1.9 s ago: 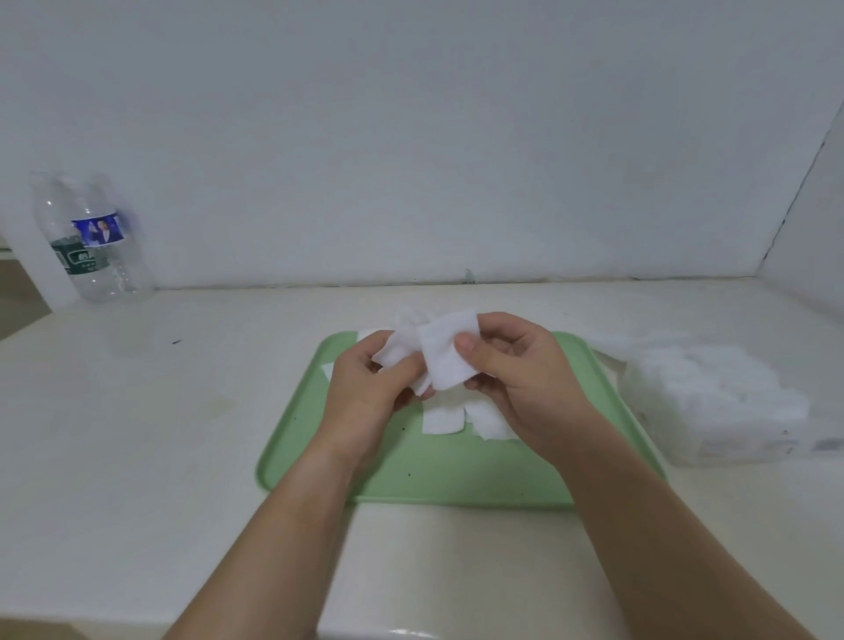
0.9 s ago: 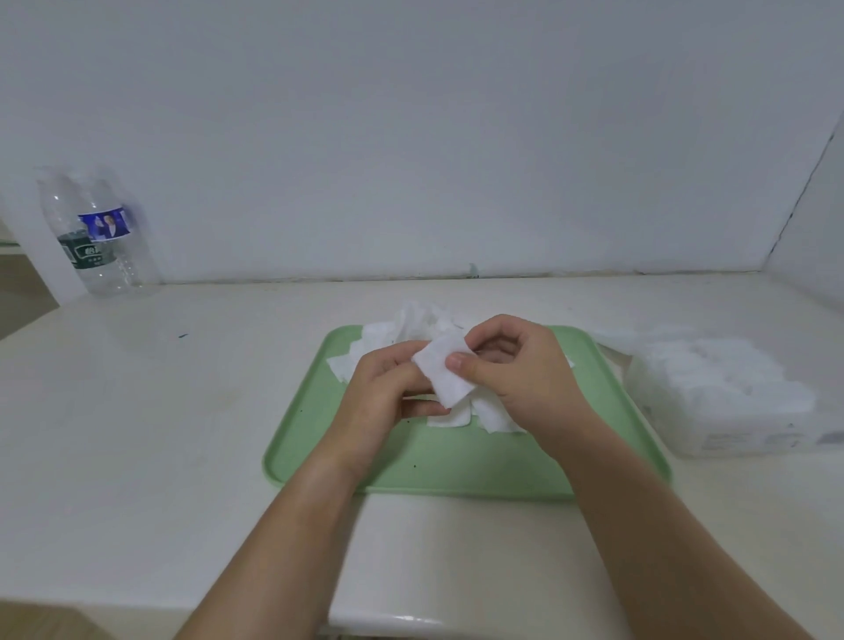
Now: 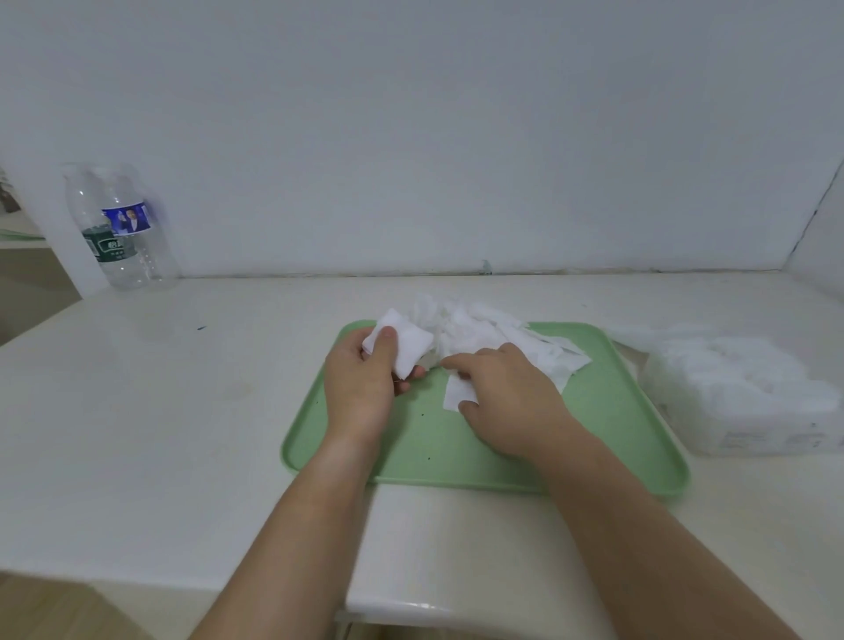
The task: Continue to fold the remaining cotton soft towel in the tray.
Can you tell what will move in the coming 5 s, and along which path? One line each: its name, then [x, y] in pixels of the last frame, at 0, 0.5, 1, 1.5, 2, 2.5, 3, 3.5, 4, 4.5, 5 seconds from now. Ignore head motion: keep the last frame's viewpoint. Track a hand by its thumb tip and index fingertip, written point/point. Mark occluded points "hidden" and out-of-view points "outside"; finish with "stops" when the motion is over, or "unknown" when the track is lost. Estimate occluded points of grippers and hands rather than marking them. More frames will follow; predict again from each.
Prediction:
stack of white cotton pads: [401, 342] [404, 346] [405, 348] [408, 351] [424, 363] [457, 369] [454, 366] [493, 364] [475, 363] [470, 370] [488, 382]
white cotton pad: [460, 393] [461, 396] [450, 398] [453, 406] [459, 357] [458, 367] hidden hidden hidden hidden hidden
white cotton pad: hidden hidden hidden hidden hidden hidden hidden hidden hidden [554, 357] [515, 359]
left hand: [385, 335]/[402, 338] [385, 342]/[406, 344] [389, 347]/[408, 352] [395, 346]/[407, 358] [427, 351]/[418, 341] [432, 356]/[453, 352] [445, 363]/[447, 342] [488, 362]/[491, 343] [470, 364]/[474, 348] [467, 368]/[470, 353] [496, 377]/[493, 358]
right hand: [466, 393]/[440, 354] [477, 383]/[469, 368] [457, 385]/[452, 380] [456, 407]/[459, 399] [459, 364]/[456, 345] [463, 357]/[467, 361] [528, 319]/[529, 343] [536, 374]/[559, 371] [527, 384]/[542, 394] [565, 352]/[573, 368] [529, 358]/[536, 357]

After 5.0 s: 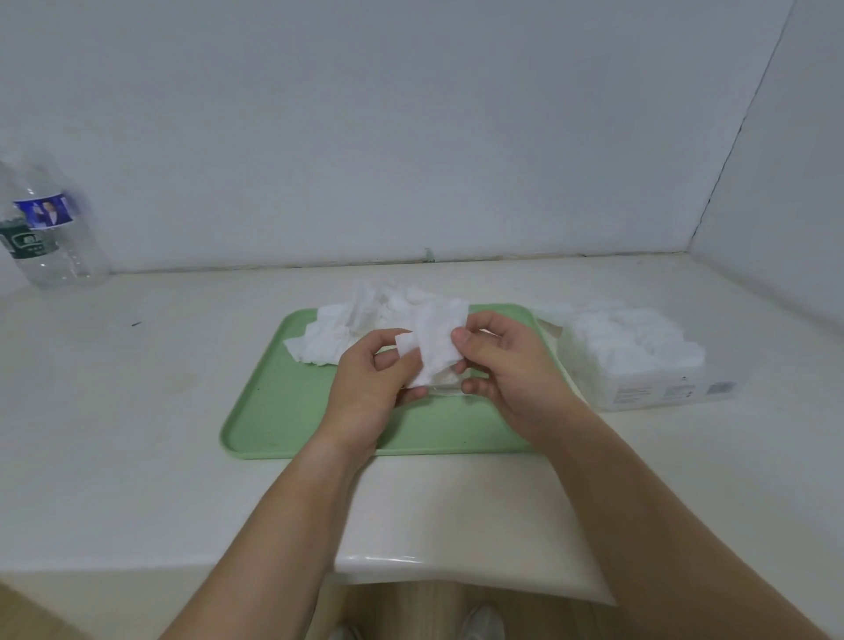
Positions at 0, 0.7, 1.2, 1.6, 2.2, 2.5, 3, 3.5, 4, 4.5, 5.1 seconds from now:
stack of white cotton pads: [417, 358] [430, 351] [379, 342] [382, 343] [387, 346] [402, 351] [430, 352] [387, 329] [212, 336] [246, 350] [249, 354]
white cotton pad: [439, 335] [430, 350] hidden hidden hidden hidden hidden hidden hidden hidden hidden
white cotton pad: hidden hidden [447, 362] [446, 357] [448, 349] [434, 333] [430, 350] hidden hidden hidden hidden
white cotton pad: hidden hidden hidden hidden hidden hidden hidden hidden hidden [371, 300] [276, 313]
left hand: [424, 353]/[421, 336] [423, 340]/[428, 336] [374, 345]/[374, 335] [376, 347]/[379, 336] [381, 350]/[383, 340] [411, 349]/[408, 338] [403, 334]/[431, 339] [382, 326]/[383, 320] [209, 335]/[215, 336] [241, 345]/[250, 348] [244, 348]/[251, 345]
right hand: [449, 333]/[456, 332] [443, 345]/[452, 354] [457, 361]/[476, 368] [470, 363]/[475, 346] [459, 350]/[469, 354] [441, 344]/[439, 338] [437, 356]/[449, 351] [415, 352]/[446, 358] [316, 322]/[300, 304] [357, 290]/[354, 291] [286, 301]/[273, 297]

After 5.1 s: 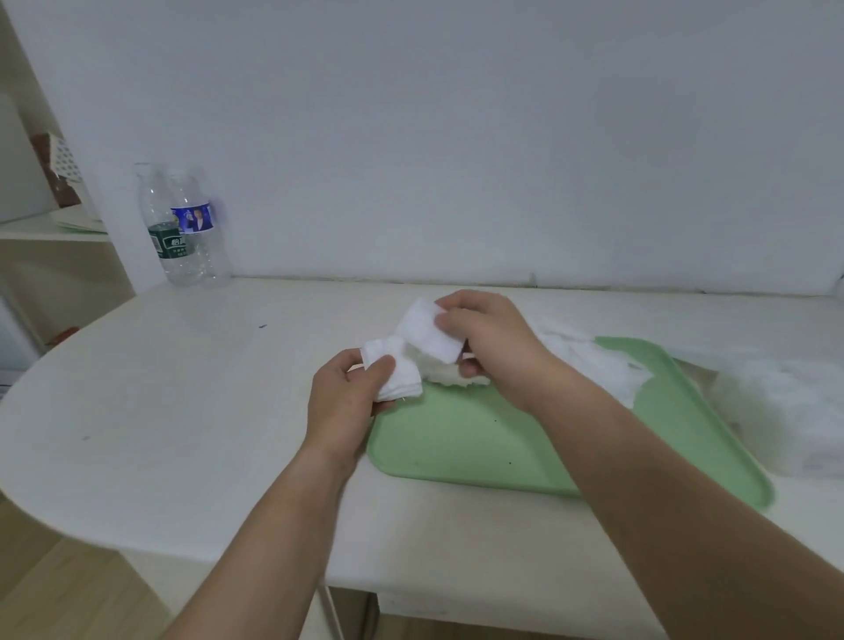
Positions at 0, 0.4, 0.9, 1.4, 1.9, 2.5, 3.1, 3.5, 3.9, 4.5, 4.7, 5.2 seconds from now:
stack of white cotton pads: [393, 368] [377, 365] [397, 366] [386, 364] [391, 366] [395, 368] [388, 373] [389, 367] [398, 364] [393, 368] [398, 370] [439, 358]
white cotton pad: [431, 331] [393, 351] [397, 365] hidden hidden hidden hidden hidden hidden hidden hidden hidden
white cotton pad: hidden hidden hidden hidden [491, 344] [458, 304] [414, 328] [403, 354] [399, 362] hidden hidden hidden
left hand: [393, 363]/[391, 359] [392, 365]/[383, 357] [373, 356]/[394, 367] [377, 360]/[376, 364] [383, 362]/[378, 361] [387, 361]/[382, 361] [388, 358]/[380, 359] [386, 356]/[382, 355] [367, 365]/[382, 360] [388, 352]/[389, 370] [392, 353]/[386, 384] [442, 362]/[436, 349]
right hand: [442, 320]/[430, 315] [401, 357]/[396, 352] [399, 364]/[416, 375] [450, 350]/[446, 338] [509, 333]/[490, 323] [478, 293]/[467, 296] [404, 342]/[405, 329] [393, 363]/[394, 356] [395, 376]/[404, 374] [394, 384]/[425, 372] [400, 376]/[423, 331] [447, 357]/[452, 350]

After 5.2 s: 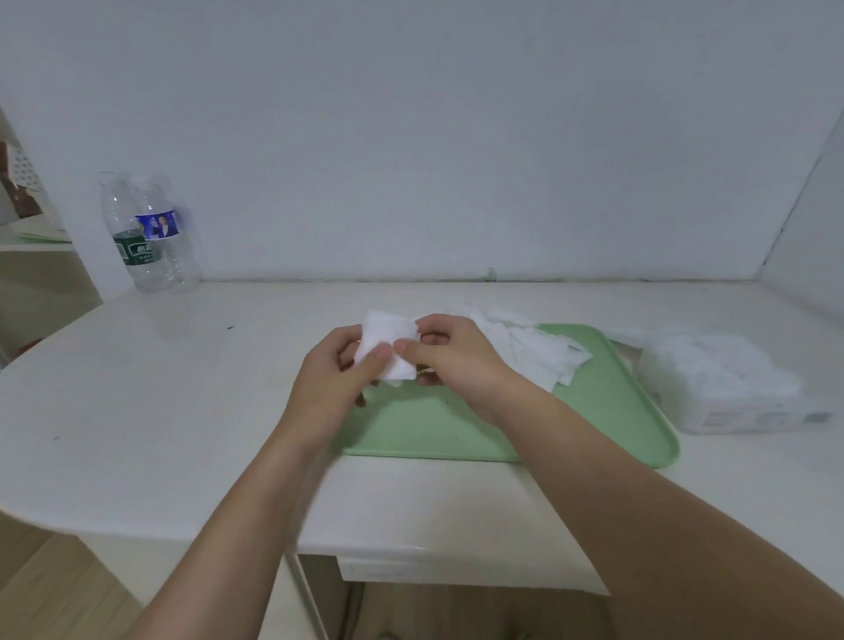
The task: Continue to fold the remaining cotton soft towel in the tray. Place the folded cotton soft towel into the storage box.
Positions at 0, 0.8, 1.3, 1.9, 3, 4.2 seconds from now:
stack of white cotton pads: [388, 346] [690, 276] [818, 303] [788, 313] [740, 389] hidden
left hand: [389, 348]/[385, 338] [631, 332]/[630, 335] [746, 387]/[698, 324] [727, 422]/[711, 340] [685, 367]/[685, 354] [696, 380]/[691, 345]
right hand: [396, 345]/[401, 339] [701, 281]/[700, 269] [826, 305]/[819, 295] [804, 316]/[791, 304] [766, 390]/[715, 378] [730, 387]/[723, 407]

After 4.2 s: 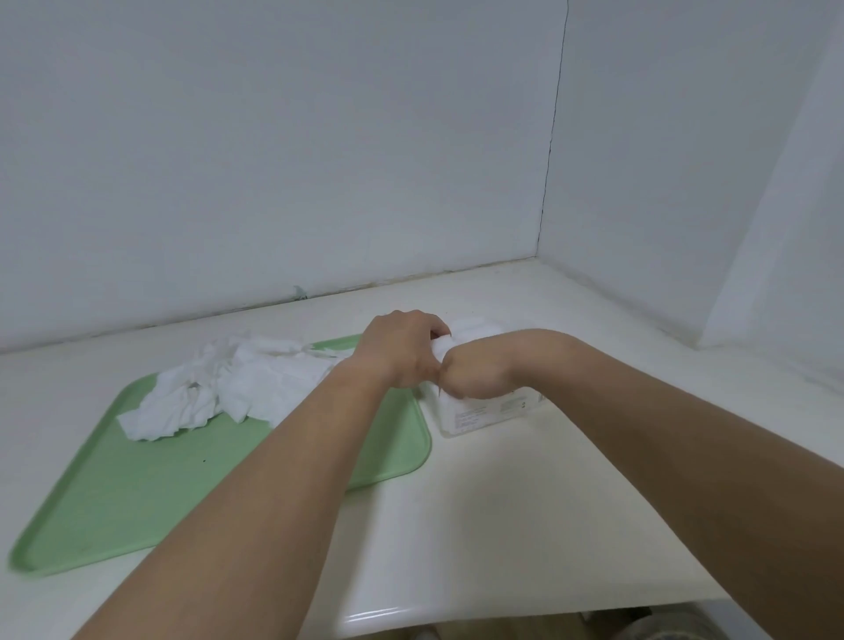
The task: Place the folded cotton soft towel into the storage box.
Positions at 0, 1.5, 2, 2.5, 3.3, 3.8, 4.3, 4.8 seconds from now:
white cotton pad: hidden hidden [297, 397] [160, 374] [60, 392] [75, 398] [79, 404] [90, 410]
white cotton pad: hidden hidden hidden hidden hidden [158, 412] [181, 410] [187, 417]
left hand: [449, 371]/[449, 337] [233, 439]/[233, 425] [211, 425]/[221, 422] [103, 381]/[121, 383] [73, 391]/[81, 394] [90, 395]/[96, 399] [92, 400]/[100, 405] [104, 404]/[112, 409]
right hand: [462, 376]/[462, 395] [319, 403]/[331, 367] [313, 395]/[314, 389] [181, 377]/[187, 373] [132, 429]/[151, 398] [152, 404]/[152, 405] [205, 382]/[193, 372] [197, 405]/[186, 400]

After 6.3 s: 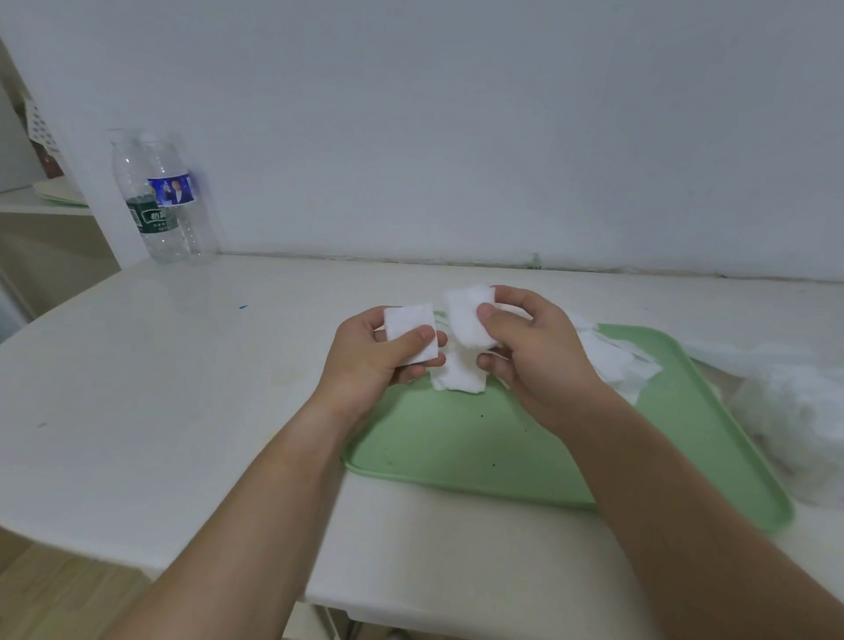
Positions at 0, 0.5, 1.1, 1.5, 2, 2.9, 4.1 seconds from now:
white cotton pad: [411, 333] [408, 330] [404, 327] [391, 327] [393, 328] [431, 337] [460, 331]
white cotton pad: [471, 317] [446, 336] [403, 320] [390, 322] [392, 324] hidden hidden
white cotton pad: [459, 371] [459, 371] [459, 371] [459, 371] [461, 373] [474, 349] [485, 323]
left hand: [429, 326]/[426, 319] [438, 333]/[460, 326] [400, 328]/[411, 315] [383, 329]/[399, 316] [385, 331]/[401, 320] [457, 346]/[453, 330] [473, 342]/[478, 309]
right hand: [481, 309]/[482, 294] [454, 337]/[458, 323] [494, 318]/[483, 323] [466, 364]/[460, 317] [471, 359]/[470, 348] [457, 329]/[453, 319] [453, 297]/[471, 285]

